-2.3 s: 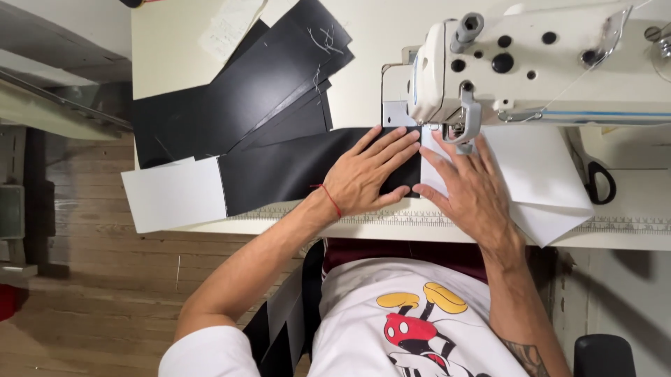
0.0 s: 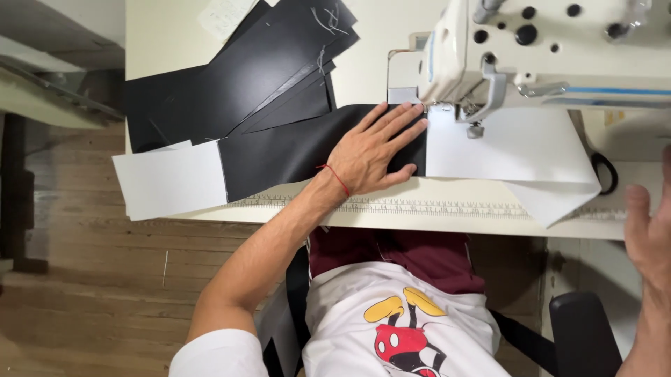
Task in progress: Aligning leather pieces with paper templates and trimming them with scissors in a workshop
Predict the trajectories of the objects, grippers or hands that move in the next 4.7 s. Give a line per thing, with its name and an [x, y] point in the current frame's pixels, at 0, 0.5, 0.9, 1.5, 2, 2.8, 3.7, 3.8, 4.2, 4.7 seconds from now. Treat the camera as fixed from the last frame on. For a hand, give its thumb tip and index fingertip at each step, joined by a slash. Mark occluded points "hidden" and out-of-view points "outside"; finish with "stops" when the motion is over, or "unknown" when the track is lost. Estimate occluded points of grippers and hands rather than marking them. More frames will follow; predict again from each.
black and white sewn leather strip: [315, 155] [311, 155] [314, 153] [317, 146] [318, 142] [318, 132] [319, 130] [320, 128] [320, 124] [321, 116]
left hand: [416, 167]/[427, 120] [416, 168]/[426, 121] [415, 169]/[427, 122] [418, 167]/[429, 116] [421, 156]/[426, 113] [425, 146]/[424, 106] [419, 143]/[423, 118] [419, 142]/[423, 118] [416, 135]/[421, 113] [417, 125]/[420, 105]

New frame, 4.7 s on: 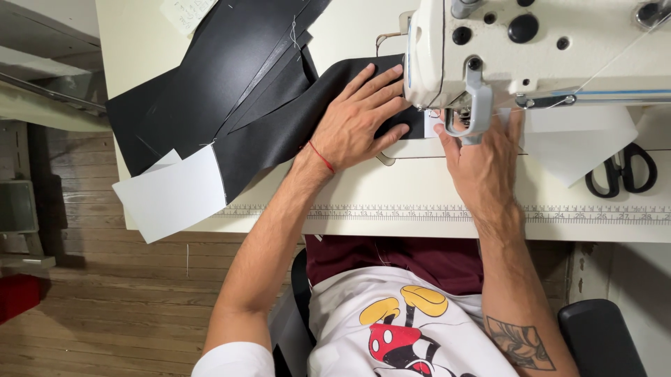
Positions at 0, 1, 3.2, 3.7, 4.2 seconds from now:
black and white sewn leather strip: [304, 120] [307, 109] [302, 103] [305, 99] [307, 100]
left hand: [409, 125]/[412, 100] [413, 112]/[422, 72] [409, 91]/[418, 49] [409, 88]/[420, 45] [410, 87]/[424, 45]

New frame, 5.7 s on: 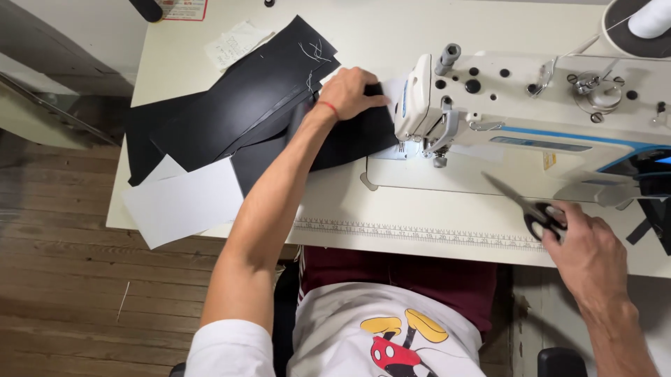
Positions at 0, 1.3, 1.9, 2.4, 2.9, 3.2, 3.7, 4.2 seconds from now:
black and white sewn leather strip: [341, 141] [307, 164] [304, 162] [279, 172] [295, 189] [288, 206] [246, 260] outside
black-handled scissors: [529, 209] [319, 172] [262, 154] [264, 140] [326, 178] [427, 192] [352, 314] hidden
left hand: [390, 101]/[368, 99] [299, 113]/[298, 113] [286, 109]/[282, 111] [249, 88]/[256, 93] [302, 187]/[278, 142] [294, 198]/[280, 168] [186, 303]/[130, 234] outside
right hand: [547, 234]/[559, 207] [345, 172]/[324, 187] [289, 157]/[271, 180] [287, 152]/[276, 163] [342, 229]/[341, 196] [443, 223]/[446, 195] [330, 305]/[292, 235] outside

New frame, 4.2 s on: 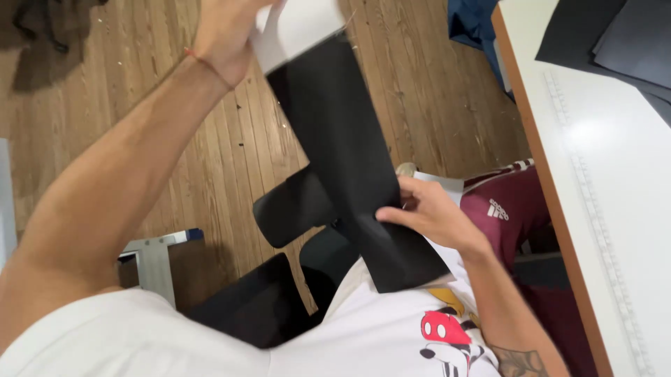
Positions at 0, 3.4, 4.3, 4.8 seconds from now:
black and white sewn leather strip: [341, 147] outside outside outside
left hand: [285, 12]/outside outside [50, 333]/[65, 351] [33, 357]/[47, 360]

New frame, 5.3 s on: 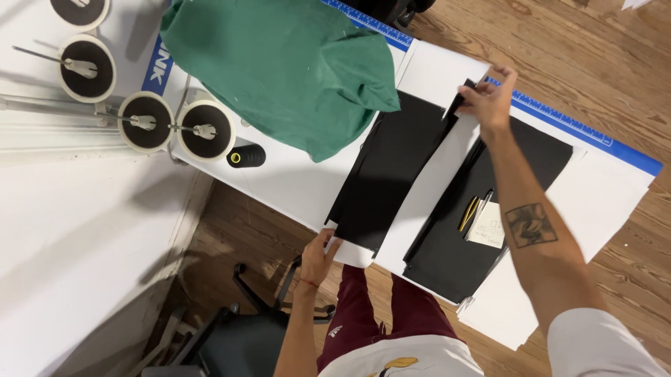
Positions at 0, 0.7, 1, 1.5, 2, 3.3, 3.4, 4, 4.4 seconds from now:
black and white sewn leather strip: [393, 168] [381, 165] [379, 168] [384, 169] [378, 169] [404, 163] [402, 167] hidden hidden
stack of black and white leather strips: [365, 168] [365, 168] [365, 168] [365, 168] [365, 168] [400, 166] [399, 170] [404, 168] [413, 172]
left hand: [341, 240]/[337, 234] [444, 136]/[430, 116] [434, 125]/[429, 122] [438, 139]/[431, 122] [440, 144]/[432, 143] [396, 168]/[367, 134] [399, 161]/[371, 129] [433, 159]/[439, 135] [421, 142]/[401, 120]
right hand: [463, 88]/[492, 70] [444, 113]/[466, 105] [437, 122]/[448, 119] [430, 144]/[433, 133] [420, 158]/[425, 144] [438, 134]/[468, 119] [436, 134]/[466, 116] [451, 129]/[459, 130] [432, 144]/[455, 137]

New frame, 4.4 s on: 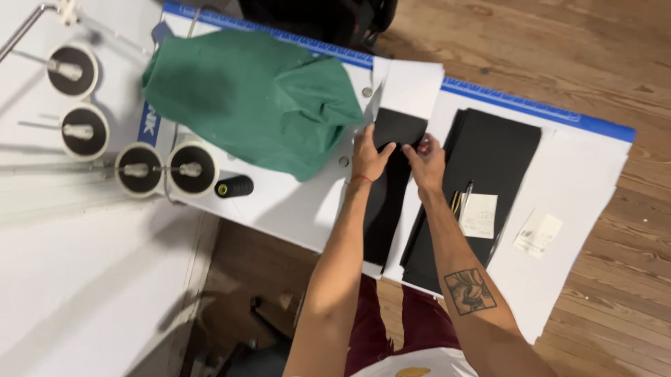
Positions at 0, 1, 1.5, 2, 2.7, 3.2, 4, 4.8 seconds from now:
stack of black and white leather strips: [392, 173] [368, 228] [565, 343] outside outside outside outside outside
left hand: [394, 143]/[373, 127] [366, 290]/[355, 270] outside outside outside outside outside outside
right hand: [405, 145]/[428, 135] [396, 211]/[393, 207] unknown

